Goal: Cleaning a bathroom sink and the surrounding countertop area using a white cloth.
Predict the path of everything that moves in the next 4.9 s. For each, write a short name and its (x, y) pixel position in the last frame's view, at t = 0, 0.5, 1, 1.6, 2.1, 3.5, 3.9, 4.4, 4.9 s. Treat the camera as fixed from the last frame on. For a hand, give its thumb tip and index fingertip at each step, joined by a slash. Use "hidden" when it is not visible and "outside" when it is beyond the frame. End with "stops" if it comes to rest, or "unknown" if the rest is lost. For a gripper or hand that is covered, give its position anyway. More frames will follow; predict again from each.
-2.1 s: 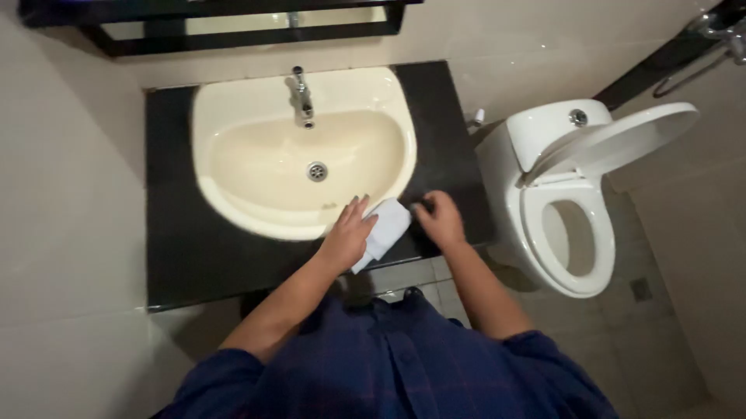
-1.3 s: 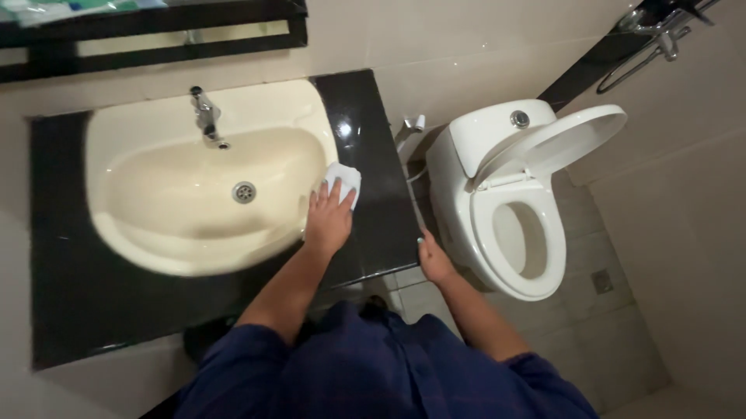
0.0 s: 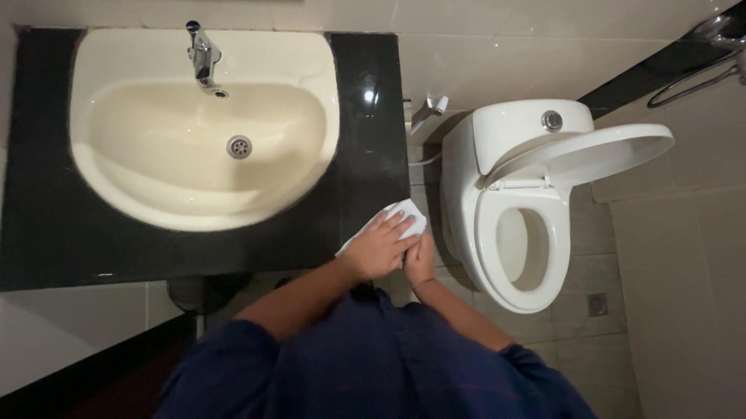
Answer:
white cloth: (397, 223) (375, 195) (350, 176) (337, 186) (258, 186) (285, 218) (277, 184) (217, 207) (154, 228)
left hand: (399, 258)/(415, 236) (382, 214)/(388, 201) (357, 193)/(358, 180) (352, 202)/(345, 188) (282, 208)/(283, 184) (280, 249)/(292, 234) (284, 207)/(291, 185) (232, 220)/(226, 197) (179, 243)/(167, 217)
right hand: (414, 238)/(418, 220) (414, 241)/(413, 222) (415, 240)/(416, 221) (411, 234)/(415, 216) (405, 233)/(407, 211) (332, 218)/(333, 194) (327, 227)/(331, 196) (311, 237)/(305, 212) (306, 244)/(306, 213)

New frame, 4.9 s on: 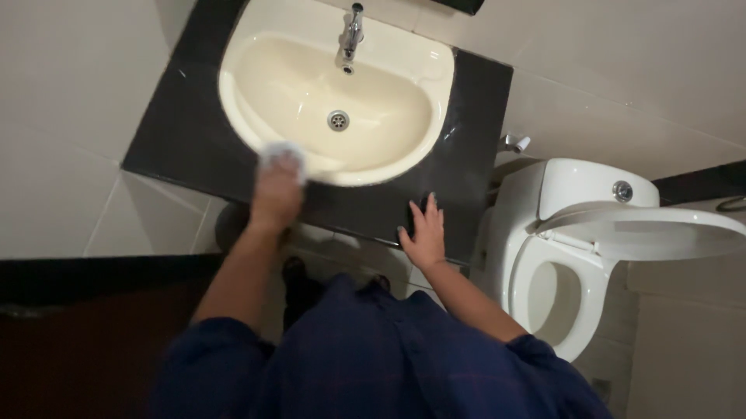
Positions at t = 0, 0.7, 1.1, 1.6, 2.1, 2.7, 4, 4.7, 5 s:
white cloth: (282, 163) (222, 123) (275, 156) (227, 141) (187, 123) (215, 135) (159, 55) (139, 102) (285, 173)
left hand: (295, 184)/(296, 157) (243, 153)/(243, 129) (270, 182)/(281, 161) (229, 168)/(237, 151) (198, 149)/(205, 139) (210, 153)/(212, 151) (179, 80)/(185, 65) (160, 130)/(159, 111) (284, 198)/(294, 183)
right hand: (400, 228)/(412, 201) (345, 195)/(344, 164) (314, 172)/(313, 151) (270, 145)/(271, 138) (273, 142)/(280, 139) (269, 144)/(277, 139) (269, 140)/(278, 135) (291, 147)/(283, 134) (326, 141)/(319, 134)

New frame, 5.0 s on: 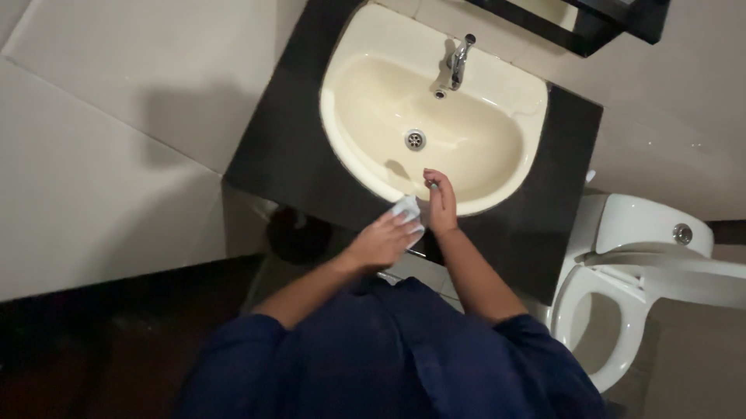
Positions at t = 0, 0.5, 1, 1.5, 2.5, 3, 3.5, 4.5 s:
white cloth: (404, 219) (395, 199) (360, 182) (409, 204) (326, 132) (326, 80) (312, 36) (297, 24)
left hand: (401, 243)/(414, 230) (403, 223)/(407, 205) (378, 208)/(377, 185) (417, 228)/(418, 206) (327, 165)/(337, 146) (324, 117)/(335, 98) (318, 73)/(326, 52) (314, 61)/(316, 36)
right hand: (437, 184)/(429, 176) (477, 215)/(479, 206) (487, 222)/(484, 208) (477, 220)/(476, 206) (353, 176)/(360, 165) (346, 173)/(350, 149) (342, 174)/(348, 154) (341, 169)/(347, 146)

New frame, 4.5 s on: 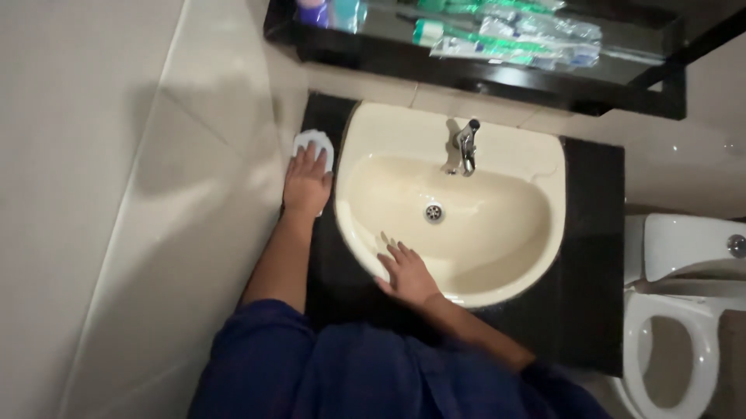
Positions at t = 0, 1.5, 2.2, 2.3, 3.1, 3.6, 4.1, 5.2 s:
white cloth: (312, 150) (373, 109) (421, 124) (378, 111) (370, 116) (365, 121) (386, 132) (374, 134)
left hand: (333, 179)/(332, 156) (384, 135)/(387, 114) (422, 151)/(432, 134) (389, 134)/(393, 115) (392, 136)/(387, 115) (384, 141)/(376, 117) (406, 153)/(400, 132) (389, 151)/(385, 138)
right hand: (379, 278)/(380, 252) (376, 275)/(380, 251) (375, 277)/(379, 253) (375, 277)/(379, 253) (469, 289)/(477, 281) (490, 287)/(499, 292) stops

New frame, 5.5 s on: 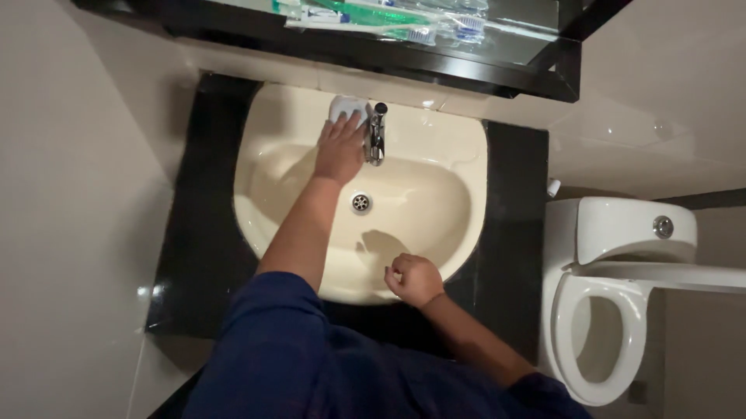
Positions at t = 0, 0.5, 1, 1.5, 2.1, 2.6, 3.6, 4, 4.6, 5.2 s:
white cloth: (349, 113) (349, 107) (326, 107) (241, 117) (245, 112) (231, 98) (191, 94) (193, 107) (229, 141) (244, 139)
left hand: (356, 146)/(361, 125) (350, 135)/(351, 112) (334, 132)/(329, 112) (252, 136)/(253, 123) (260, 137)/(260, 112) (250, 123)/(249, 98) (217, 123)/(214, 98) (218, 135)/(215, 109) (237, 171)/(239, 147) (248, 176)/(256, 157)
right hand: (387, 272)/(395, 276) (388, 271)/(397, 274) (389, 272)/(396, 274) (386, 269)/(394, 272) (381, 271)/(388, 273) (378, 271)/(383, 272) stops

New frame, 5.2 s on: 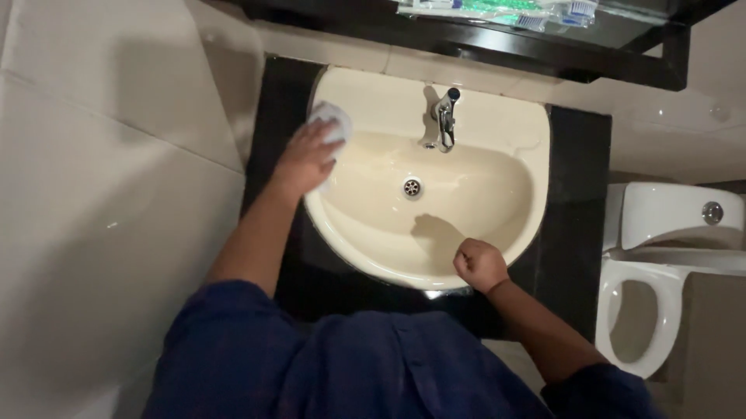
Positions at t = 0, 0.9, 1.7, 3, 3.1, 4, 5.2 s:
white cloth: (330, 126) (414, 113) (373, 121) (547, 138) (503, 117) (629, 179) (616, 175)
left hand: (332, 162)/(341, 144) (409, 145)/(423, 136) (369, 148)/(385, 131) (550, 160)/(547, 147) (523, 139)/(523, 121) (615, 202)/(627, 191) (604, 201)/(615, 187)
right hand: (459, 258)/(461, 260) (456, 265)/(460, 267) (455, 269)/(460, 270) (609, 230)/(633, 211) (610, 229)/(633, 210) (612, 232)/(644, 212) (613, 232)/(644, 213)

